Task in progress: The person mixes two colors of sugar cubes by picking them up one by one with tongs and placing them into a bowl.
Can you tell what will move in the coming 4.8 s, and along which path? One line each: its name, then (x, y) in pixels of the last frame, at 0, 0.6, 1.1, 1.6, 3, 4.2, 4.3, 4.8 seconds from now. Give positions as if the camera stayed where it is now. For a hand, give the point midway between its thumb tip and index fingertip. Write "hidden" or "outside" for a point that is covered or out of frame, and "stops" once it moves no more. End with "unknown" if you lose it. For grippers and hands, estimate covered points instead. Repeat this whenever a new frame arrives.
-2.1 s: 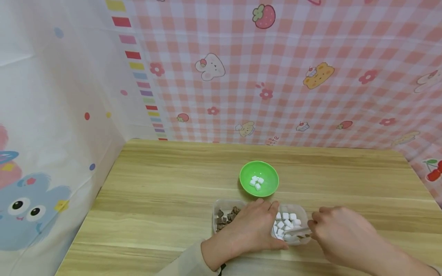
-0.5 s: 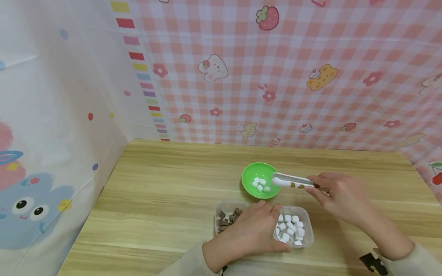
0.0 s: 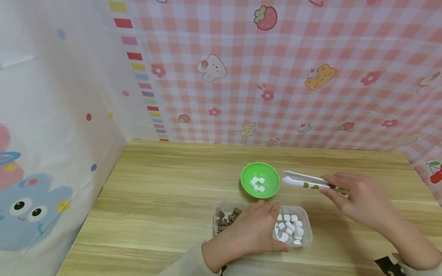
white tongs with gold pattern: (313, 182) (325, 202) (317, 217) (307, 223) (301, 223) stops
right hand: (312, 182) (323, 201) (314, 213) (306, 219) (304, 222) stops

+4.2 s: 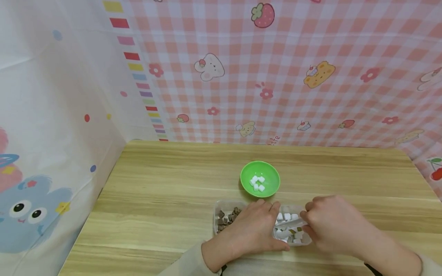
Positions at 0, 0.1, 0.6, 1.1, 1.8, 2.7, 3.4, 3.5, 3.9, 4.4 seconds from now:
white tongs with gold pattern: (300, 222) (299, 223) (299, 223) (301, 223) (313, 213) (304, 187) (314, 188) (319, 193) (320, 213) (308, 221)
white sugar cube: hidden hidden hidden hidden (282, 214) (271, 184) (264, 185) stops
right hand: (305, 223) (304, 223) (306, 223) (303, 222) (313, 211) (305, 187) (316, 188) (320, 192) (323, 211) (307, 218)

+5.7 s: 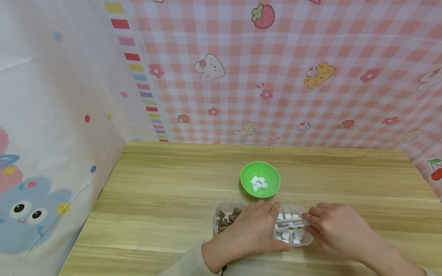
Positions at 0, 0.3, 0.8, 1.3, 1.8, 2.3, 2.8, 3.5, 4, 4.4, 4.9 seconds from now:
white tongs with gold pattern: (302, 223) (306, 220) (315, 211) (308, 191) (299, 184) (308, 187) (318, 196) (315, 216) (309, 219) (306, 220) (304, 221)
white sugar cube: hidden (278, 223) (283, 212) (275, 189) (261, 189) stops
right hand: (299, 220) (306, 218) (320, 209) (313, 192) (300, 185) (310, 188) (321, 196) (317, 213) (310, 215) (310, 219) (311, 223)

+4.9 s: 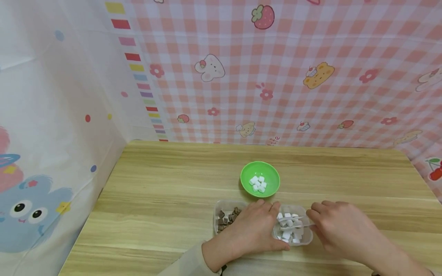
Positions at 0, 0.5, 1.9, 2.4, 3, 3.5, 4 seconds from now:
white tongs with gold pattern: (304, 221) (304, 221) (310, 216) (314, 213) (307, 217) (304, 220) (302, 219)
right hand: (310, 222) (309, 222) (314, 213) (317, 211) (312, 217) (312, 221) (309, 222)

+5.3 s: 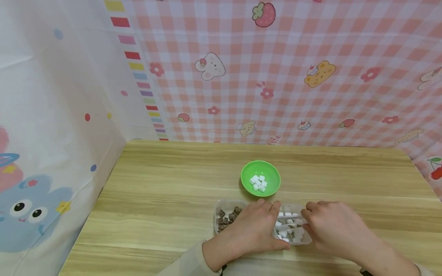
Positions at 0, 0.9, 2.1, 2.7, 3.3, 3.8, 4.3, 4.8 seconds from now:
white tongs with gold pattern: (300, 221) (301, 223) (310, 183) (311, 182) (321, 208) (313, 219) (307, 224) (304, 221)
white sugar cube: (278, 224) (278, 224) (279, 179) (266, 189) stops
right hand: (304, 221) (306, 223) (313, 186) (309, 183) (318, 206) (314, 218) (309, 223) (309, 220)

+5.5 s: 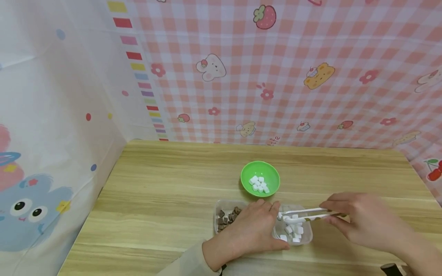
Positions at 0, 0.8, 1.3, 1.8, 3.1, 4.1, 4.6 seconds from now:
white tongs with gold pattern: (312, 214) (300, 179) (314, 186) (322, 199) (305, 216) (302, 219) (300, 219)
white sugar cube: (280, 217) (258, 175) stops
right hand: (316, 212) (301, 180) (316, 187) (325, 199) (303, 211) (302, 217) (301, 216)

